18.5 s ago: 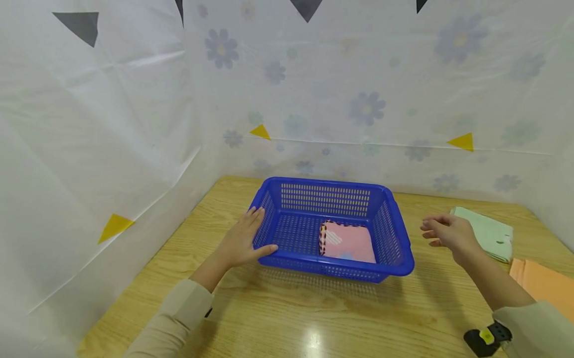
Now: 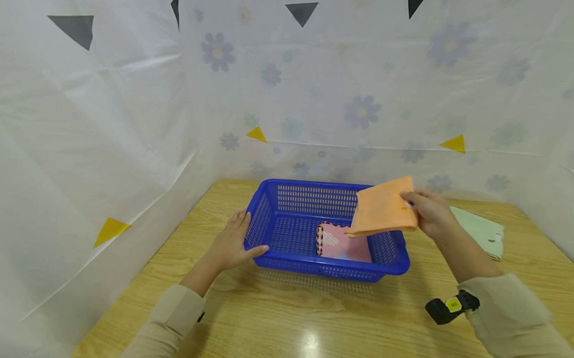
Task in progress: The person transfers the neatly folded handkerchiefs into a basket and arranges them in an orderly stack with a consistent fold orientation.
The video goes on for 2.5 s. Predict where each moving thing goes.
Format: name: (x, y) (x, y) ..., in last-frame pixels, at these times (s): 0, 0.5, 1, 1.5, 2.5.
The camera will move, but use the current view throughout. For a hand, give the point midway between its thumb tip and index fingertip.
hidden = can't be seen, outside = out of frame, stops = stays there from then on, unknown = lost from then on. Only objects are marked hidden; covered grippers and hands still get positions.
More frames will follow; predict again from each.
folded orange handkerchief: (384, 208) (372, 208) (361, 211) (349, 215) (328, 220)
right hand: (404, 189) (392, 191) (377, 193) (368, 196) (343, 203)

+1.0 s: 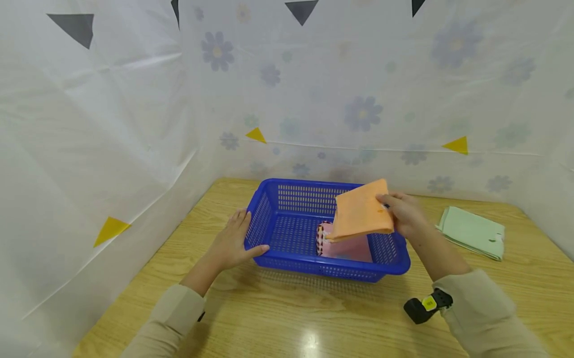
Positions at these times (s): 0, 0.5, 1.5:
folded orange handkerchief: (361, 211) (350, 215) (328, 220)
right hand: (378, 193) (368, 196) (344, 203)

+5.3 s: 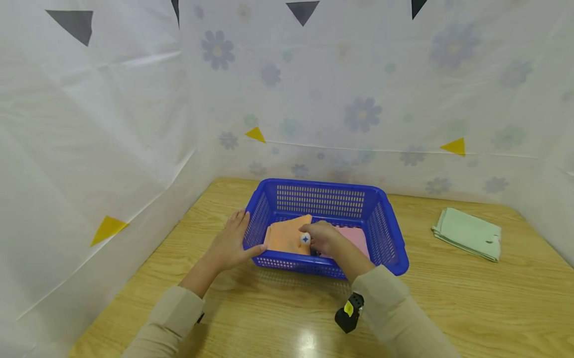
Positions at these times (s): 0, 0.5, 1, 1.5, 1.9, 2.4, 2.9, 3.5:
right hand: (307, 229) (310, 231) (324, 221) (350, 210) (365, 202) (383, 197) (400, 199) (415, 207)

